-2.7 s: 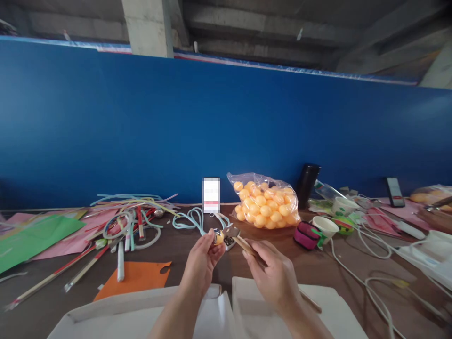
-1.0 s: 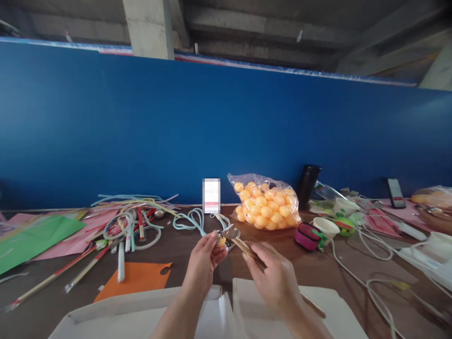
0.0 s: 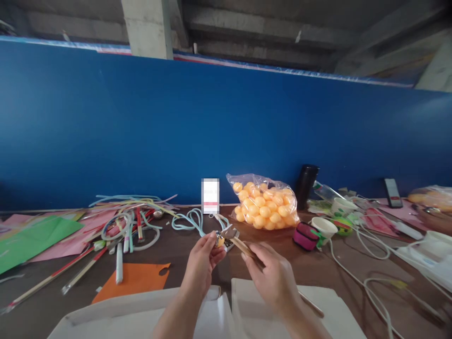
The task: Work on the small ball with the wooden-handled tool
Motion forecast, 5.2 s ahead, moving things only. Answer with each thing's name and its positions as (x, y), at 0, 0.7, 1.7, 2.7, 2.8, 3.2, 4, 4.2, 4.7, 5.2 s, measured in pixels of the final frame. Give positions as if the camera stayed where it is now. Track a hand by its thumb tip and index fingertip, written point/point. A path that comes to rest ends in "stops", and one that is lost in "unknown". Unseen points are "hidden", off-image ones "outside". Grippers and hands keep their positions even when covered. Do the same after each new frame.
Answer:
wooden-handled hammer: (244, 249) (246, 247) (245, 248) (245, 248) (243, 249) (243, 249) (247, 269) (247, 269) (246, 273) (245, 276)
right hand: (250, 254)/(243, 246) (250, 252)/(245, 245) (249, 253)/(243, 245) (249, 253)/(243, 245) (249, 253)/(243, 245) (250, 254)/(243, 245) (254, 271)/(247, 267) (255, 273)/(248, 269) (255, 278)/(249, 274) (250, 267)/(250, 268)

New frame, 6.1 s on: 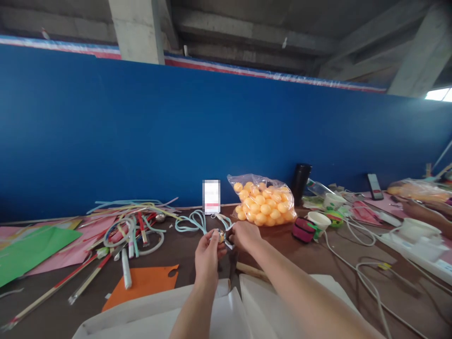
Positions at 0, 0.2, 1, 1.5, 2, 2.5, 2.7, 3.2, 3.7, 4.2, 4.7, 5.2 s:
small orange ball studded with tacks: (220, 236) (221, 237) (225, 236) (225, 237) (226, 237) (229, 240) (231, 241) stops
metal thumbtack: hidden hidden (243, 238) (246, 233) (243, 238) (235, 244) (235, 244) (234, 243) hidden hidden hidden hidden
left hand: (218, 230)/(217, 231) (219, 230)/(217, 232) (222, 232)/(220, 230) (221, 235)/(222, 231) (222, 236)/(222, 232) (227, 235)/(226, 233) (229, 235)/(229, 234) stops
right hand: (233, 237)/(232, 237) (233, 236)/(232, 238) (244, 236)/(245, 243) (251, 232)/(249, 239) (246, 235)/(244, 244) (240, 243)/(238, 245) stops

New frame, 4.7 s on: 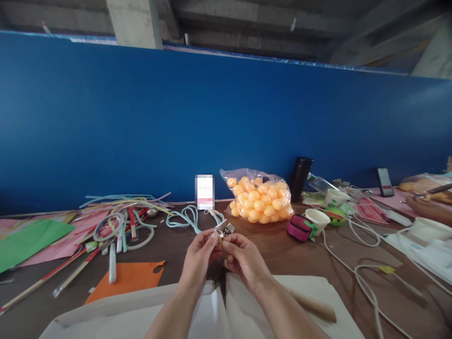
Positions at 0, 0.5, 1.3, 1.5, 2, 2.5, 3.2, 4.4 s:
wooden-handled hammer: (313, 306) (313, 306) (313, 306) (313, 306) (313, 306) (239, 271) (236, 240) (229, 244)
small orange ball studded with tacks: (220, 240) (221, 240) (217, 238) (217, 239) (217, 238) (211, 234) stops
left hand: (217, 233)/(218, 231) (217, 233)/(219, 231) (217, 234)/(218, 230) (218, 234)/(218, 231) (217, 234)/(217, 228) (207, 232)/(207, 229) (204, 231)/(204, 230) (203, 230)/(203, 231)
right hand: (223, 241)/(225, 244) (224, 240)/(226, 243) (223, 240)/(227, 245) (223, 240)/(227, 244) (223, 237)/(227, 242) (255, 278)/(246, 270) (240, 248)/(236, 245) (235, 249)/(230, 248)

